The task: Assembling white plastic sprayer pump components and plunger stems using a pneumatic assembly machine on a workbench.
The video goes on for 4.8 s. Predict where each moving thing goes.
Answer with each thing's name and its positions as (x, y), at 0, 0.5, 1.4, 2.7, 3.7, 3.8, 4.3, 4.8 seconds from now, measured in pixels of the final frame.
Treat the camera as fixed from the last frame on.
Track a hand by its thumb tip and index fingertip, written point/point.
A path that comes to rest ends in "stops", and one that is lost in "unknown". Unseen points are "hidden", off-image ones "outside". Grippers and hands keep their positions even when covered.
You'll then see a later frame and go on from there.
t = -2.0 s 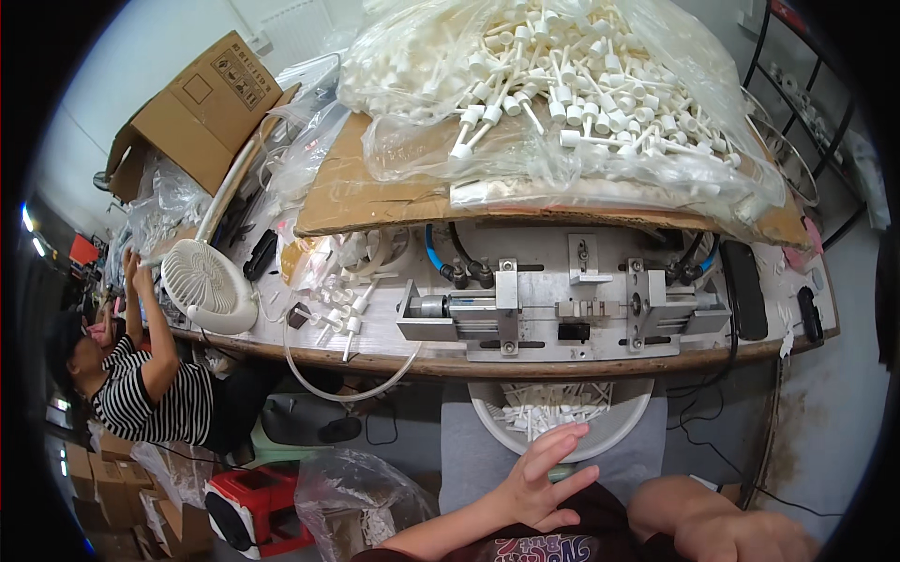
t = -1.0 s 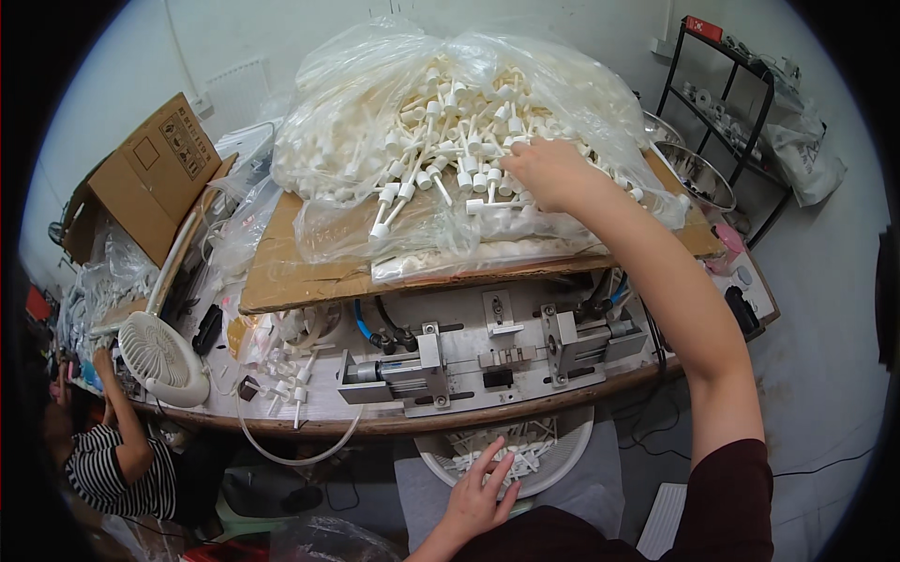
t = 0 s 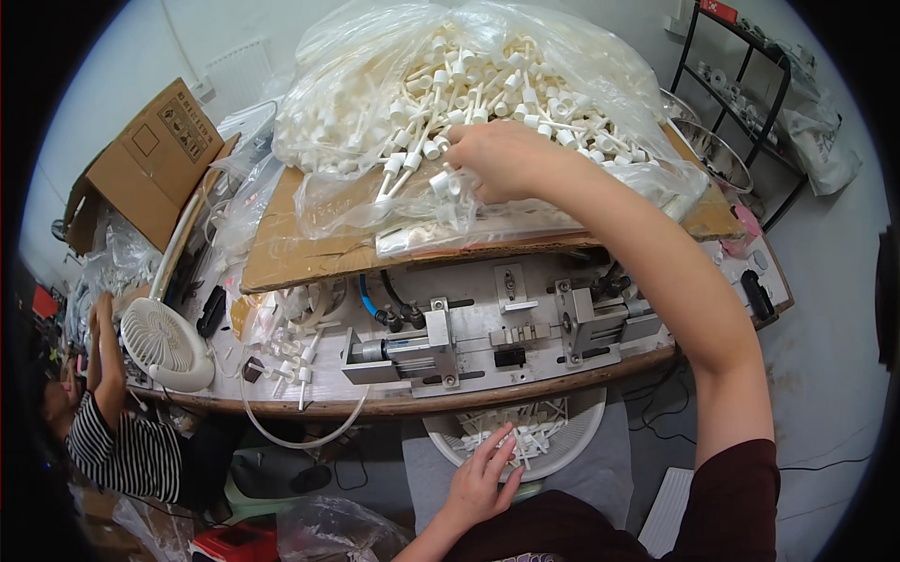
white plastic plunger stem: hidden hidden (499, 384) (510, 357) hidden hidden hidden hidden
white plastic plunger stem: hidden hidden (558, 334) (559, 399) (510, 352) (510, 352) hidden hidden
white plastic plunger stem: hidden (524, 112) (582, 313) hidden (587, 412) (571, 418) (567, 405) (517, 364)
white plastic plunger stem: hidden hidden (544, 366) hidden (558, 400) (545, 402) (541, 392) (572, 388)
left hand: (521, 468)/(513, 437) (513, 467)/(513, 435) (491, 424)/(491, 382) (571, 438)/(562, 407) (546, 423)/(537, 387) (568, 460)/(569, 422) (554, 449)/(555, 419) (525, 411)/(522, 386)
right hand: (486, 183)/(469, 170) (504, 127)/(508, 121) (549, 334)/(549, 322) (536, 418)/(548, 390) (565, 404)/(566, 371) (554, 421)/(551, 376) (553, 397)/(556, 360) (583, 375)/(586, 351)

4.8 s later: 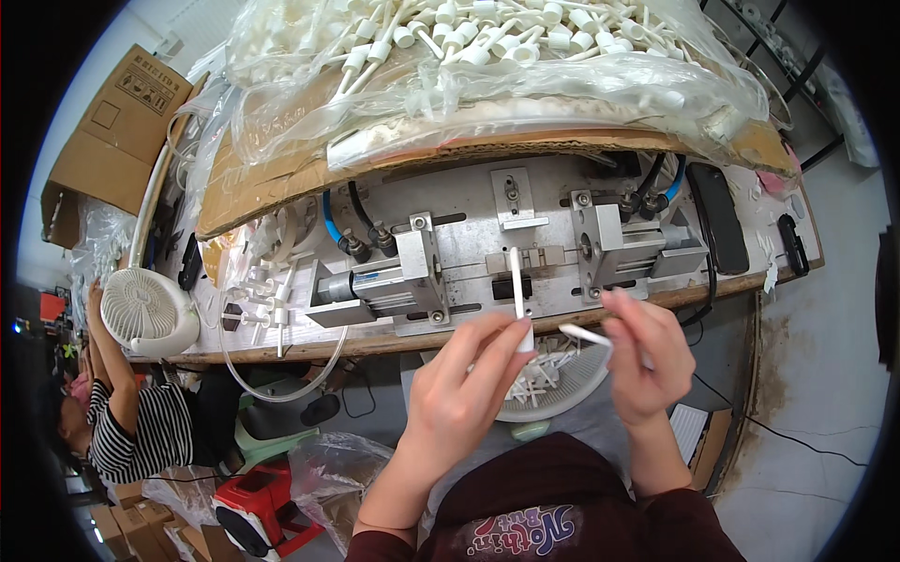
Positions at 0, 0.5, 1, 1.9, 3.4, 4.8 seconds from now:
white plastic plunger stem: (520, 302) (509, 260) (511, 292) hidden hidden hidden
white plastic plunger stem: (591, 336) (620, 309) (564, 312) (511, 254) hidden hidden
white plastic plunger stem: hidden hidden hidden hidden (513, 315) (510, 261)
white plastic plunger stem: hidden hidden hidden hidden (600, 360) (576, 332)
white plastic plunger stem: hidden hidden hidden hidden (558, 302) (642, 317)
left hand: (530, 359)/(527, 329) (521, 327)/(521, 301) (560, 370)/(559, 334) (516, 328)/(520, 299) (517, 365)/(511, 328) (517, 331)/(522, 304)
right hand: (604, 319)/(611, 290) (646, 329)/(627, 284) (581, 341)/(610, 239) (527, 59)/(479, 45) (563, 337)/(552, 308) (605, 305)/(587, 294)

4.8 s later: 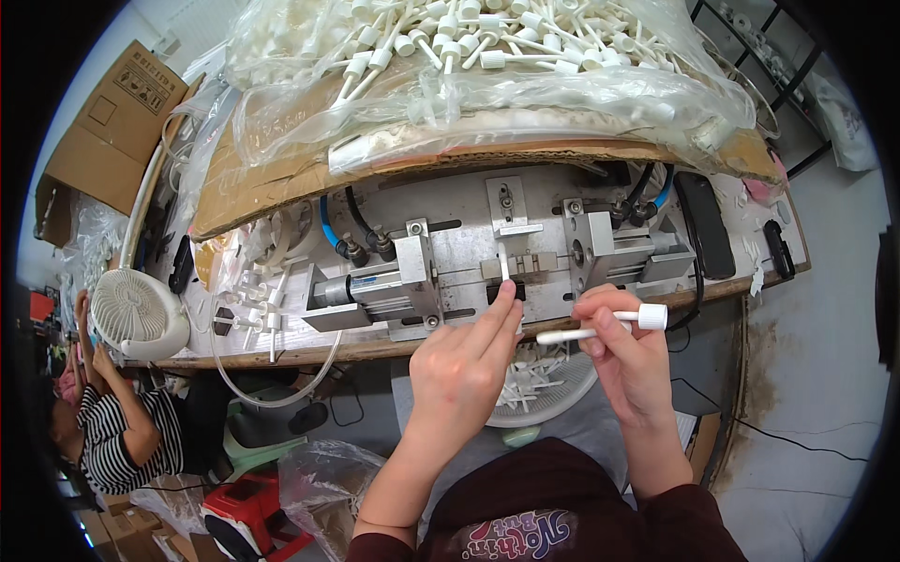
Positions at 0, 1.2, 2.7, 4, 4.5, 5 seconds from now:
white plastic plunger stem: (570, 334) (504, 265) hidden hidden hidden hidden
white plastic plunger stem: (636, 316) (614, 332) (504, 300) hidden hidden hidden
white plastic plunger stem: hidden hidden hidden hidden (462, 324) (476, 336)
white plastic plunger stem: hidden hidden hidden hidden (515, 279) (582, 286)
white plastic plunger stem: hidden hidden hidden hidden (511, 197) (582, 225)
white plastic plunger stem: hidden hidden hidden (518, 23) (574, 168) (638, 223)
left hand: (512, 335)/(516, 308) (506, 330)/(512, 303) (525, 439)/(532, 400) (530, 442)/(538, 393) (487, 322)/(459, 249) (503, 385)/(484, 332)
right hand: (598, 308)/(580, 298) (619, 397)/(614, 285) (537, 171)/(540, 159) (517, 41)/(519, 37) (544, 224)/(528, 224) (622, 245)/(598, 253)

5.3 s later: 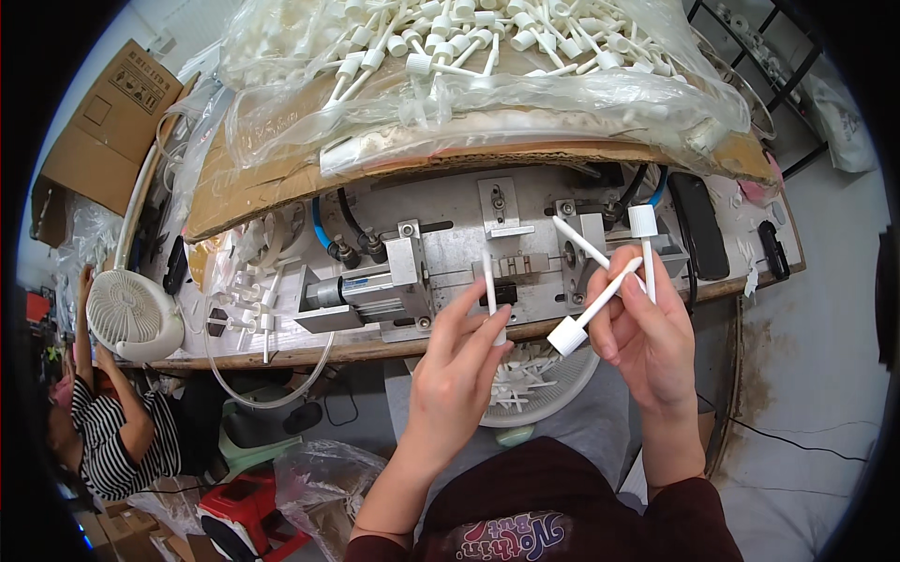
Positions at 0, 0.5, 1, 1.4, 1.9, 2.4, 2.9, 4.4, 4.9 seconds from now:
white plastic plunger stem: (491, 292) (497, 263) (495, 263) (499, 312) hidden hidden hidden hidden hidden
white plastic plunger stem: (592, 309) (587, 330) (584, 341) (531, 344) (497, 264) (499, 293) hidden hidden hidden
white plastic plunger stem: (589, 249) (585, 270) (580, 282) (557, 287) (578, 296) (533, 314) (495, 263) hidden hidden
white plastic plunger stem: (647, 247) (642, 269) (635, 281) (619, 284) (627, 291) (563, 340) (579, 340) (497, 258) (496, 255)
bunch of white plunger stems: hidden hidden hidden hidden hidden hidden hidden (487, 67) outside
left hand: (507, 344)/(507, 308) (504, 332)/(508, 303) (506, 333)/(508, 296) (527, 396)/(538, 360) (496, 333)/(506, 300) (548, 375)/(548, 343) (505, 332)/(504, 303) stops
right hand: (632, 273)/(612, 269) (625, 295)/(604, 291) (619, 306)/(600, 301) (602, 308)/(569, 290) (618, 306)/(583, 271) (551, 364)/(531, 306) (556, 360)/(550, 375) (508, 63)/(487, 55) outside

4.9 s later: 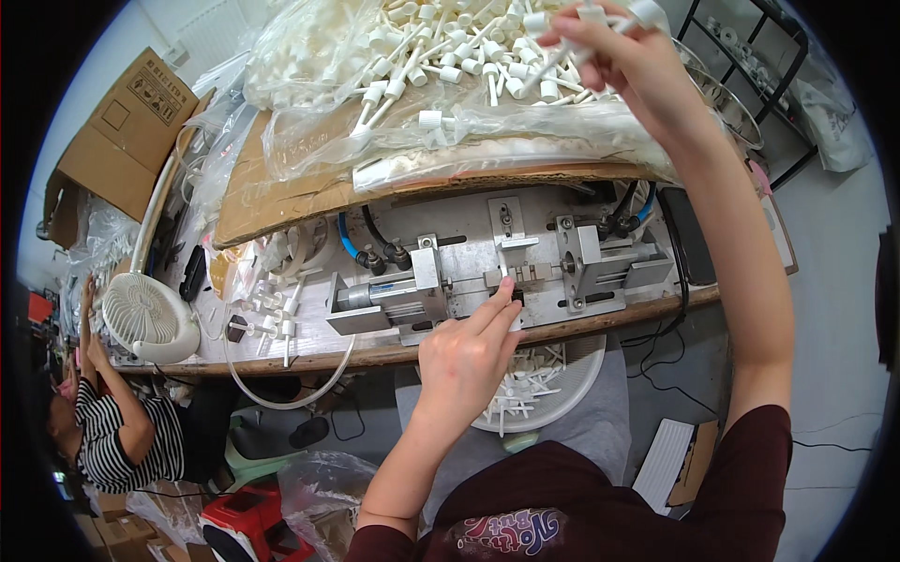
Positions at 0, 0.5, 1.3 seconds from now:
white plastic plunger stem: hidden (516, 319) (505, 274)
bunch of white plunger stems: (591, 35) (578, 303) (626, 314)
left hand: (515, 335)/(515, 305) (508, 352)/(506, 296) (512, 333)/(514, 309)
right hand: (561, 24)/(554, 22) (555, 322)/(533, 317) (608, 309)/(594, 279)

